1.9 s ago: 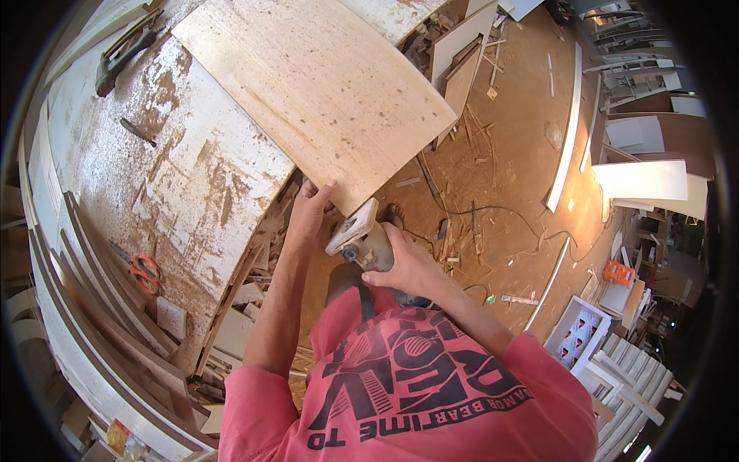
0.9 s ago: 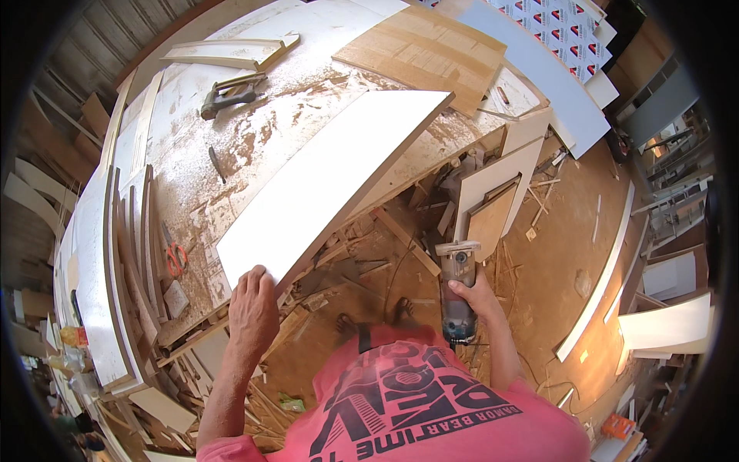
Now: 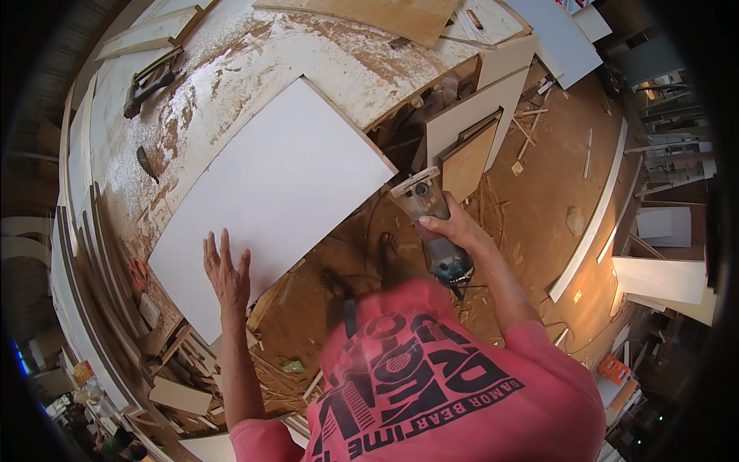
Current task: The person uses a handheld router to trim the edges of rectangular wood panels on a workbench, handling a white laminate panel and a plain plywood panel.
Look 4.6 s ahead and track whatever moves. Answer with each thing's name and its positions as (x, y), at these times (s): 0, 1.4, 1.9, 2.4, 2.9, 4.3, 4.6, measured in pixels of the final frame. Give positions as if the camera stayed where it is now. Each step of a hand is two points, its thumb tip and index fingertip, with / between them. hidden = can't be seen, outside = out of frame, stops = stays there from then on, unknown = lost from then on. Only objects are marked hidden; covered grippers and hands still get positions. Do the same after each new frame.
wood panel with white laminate face: (271, 202) (252, 212) stops
handheld trim router: (434, 229) (419, 231) (378, 265) (385, 256) (367, 268) (314, 303) (304, 314)
left hand: (247, 252)/(224, 231) (281, 167)/(254, 151) (283, 163)/(257, 148) (184, 278)/(166, 273) (187, 277)/(170, 273) (199, 285)/(196, 282) (207, 286)/(220, 289)
right hand: (423, 221)/(433, 193) (399, 233)/(414, 197) (357, 271)/(383, 225) (363, 257)/(383, 217) (342, 269)/(362, 230) (288, 307)/(307, 262) unknown

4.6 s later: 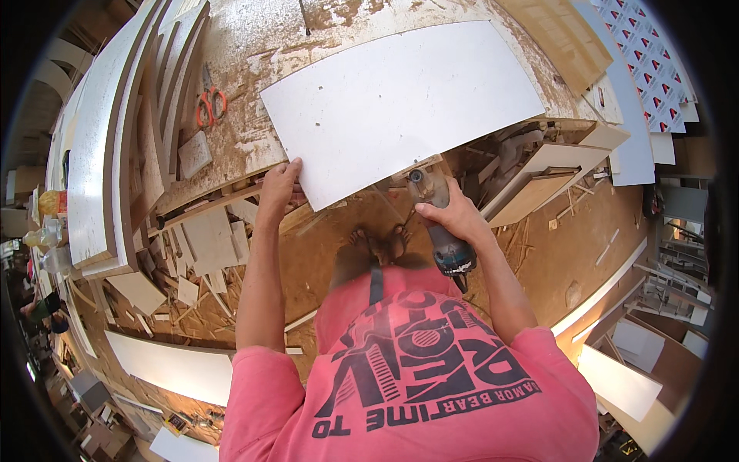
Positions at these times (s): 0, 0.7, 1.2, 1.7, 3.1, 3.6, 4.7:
wood panel with white laminate face: (404, 106) (404, 106) (404, 106) (404, 106) (433, 83) (435, 88) (437, 90)
handheld trim router: (411, 234) (371, 252) (368, 254) (356, 259) (528, 241) (526, 227) (526, 226)
left hand: (298, 159)/(304, 171) (316, 161)/(323, 172) (317, 162)/(326, 171) (318, 162)/(325, 170) (474, 179)/(473, 184) (378, 157)/(363, 154) (389, 158)/(377, 155)

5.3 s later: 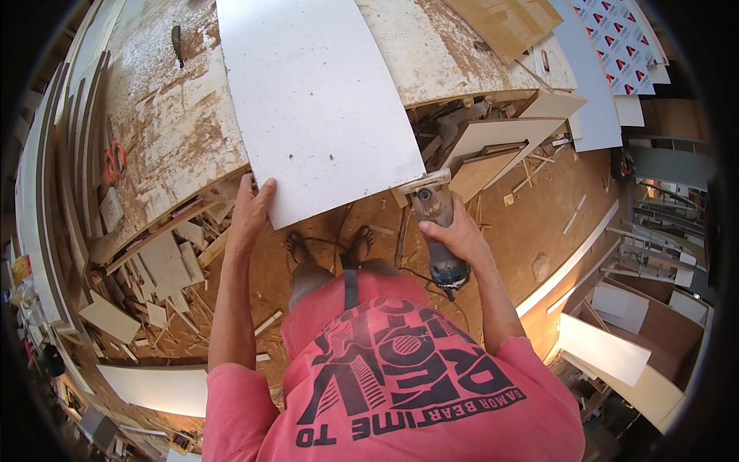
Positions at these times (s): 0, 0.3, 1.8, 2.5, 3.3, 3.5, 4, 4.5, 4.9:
wood panel with white laminate face: (314, 90) (314, 90) (314, 78) (291, 120) (318, 102) (315, 101) (313, 105) (309, 109) (308, 118)
handheld trim router: (439, 230) (421, 237) (424, 276) (499, 190) (496, 194) (489, 189) (487, 181) (470, 184) (457, 189)
left hand: (272, 179)/(267, 177) (274, 178)/(271, 176) (294, 148)/(303, 145) (364, 197)/(348, 173) (396, 137)/(400, 139) (341, 149)/(348, 147) (338, 151)/(338, 149) (340, 151)/(345, 152) (351, 167)/(358, 174)
right hand: (424, 226)/(448, 191) (405, 232)/(431, 198) (426, 258)/(445, 237) (502, 171)/(496, 161) (490, 193)/(492, 161) (481, 184)/(481, 157) (477, 177)/(479, 150) (458, 174)/(469, 150) (443, 176)/(455, 153)

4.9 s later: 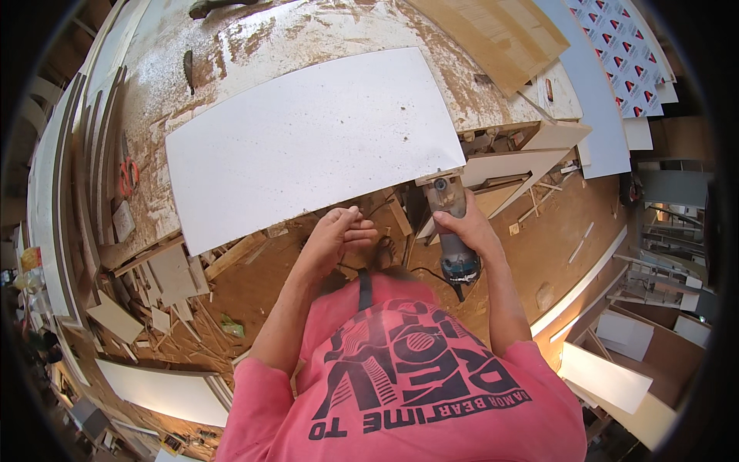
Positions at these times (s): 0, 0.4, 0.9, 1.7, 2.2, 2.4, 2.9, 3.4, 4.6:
wood panel with white laminate face: (312, 143) (312, 143) (312, 143) (312, 143) (312, 143) (312, 143) (312, 143) (303, 143) (323, 59)
handheld trim router: (451, 226) (457, 227) (371, 252) (270, 286) (235, 298) (230, 297) (223, 301) (298, 309) (369, 307)
left hand: (347, 204)/(355, 210) (193, 166)/(177, 151) (194, 162)/(177, 149) unknown
right hand: (436, 215)/(452, 189) (436, 216)/(462, 191) (348, 249)/(386, 213) (248, 284)/(289, 251) (216, 297)/(252, 264) (212, 300)/(246, 265) (208, 309)/(234, 276) (279, 307)/(313, 278) (358, 298)/(392, 283)

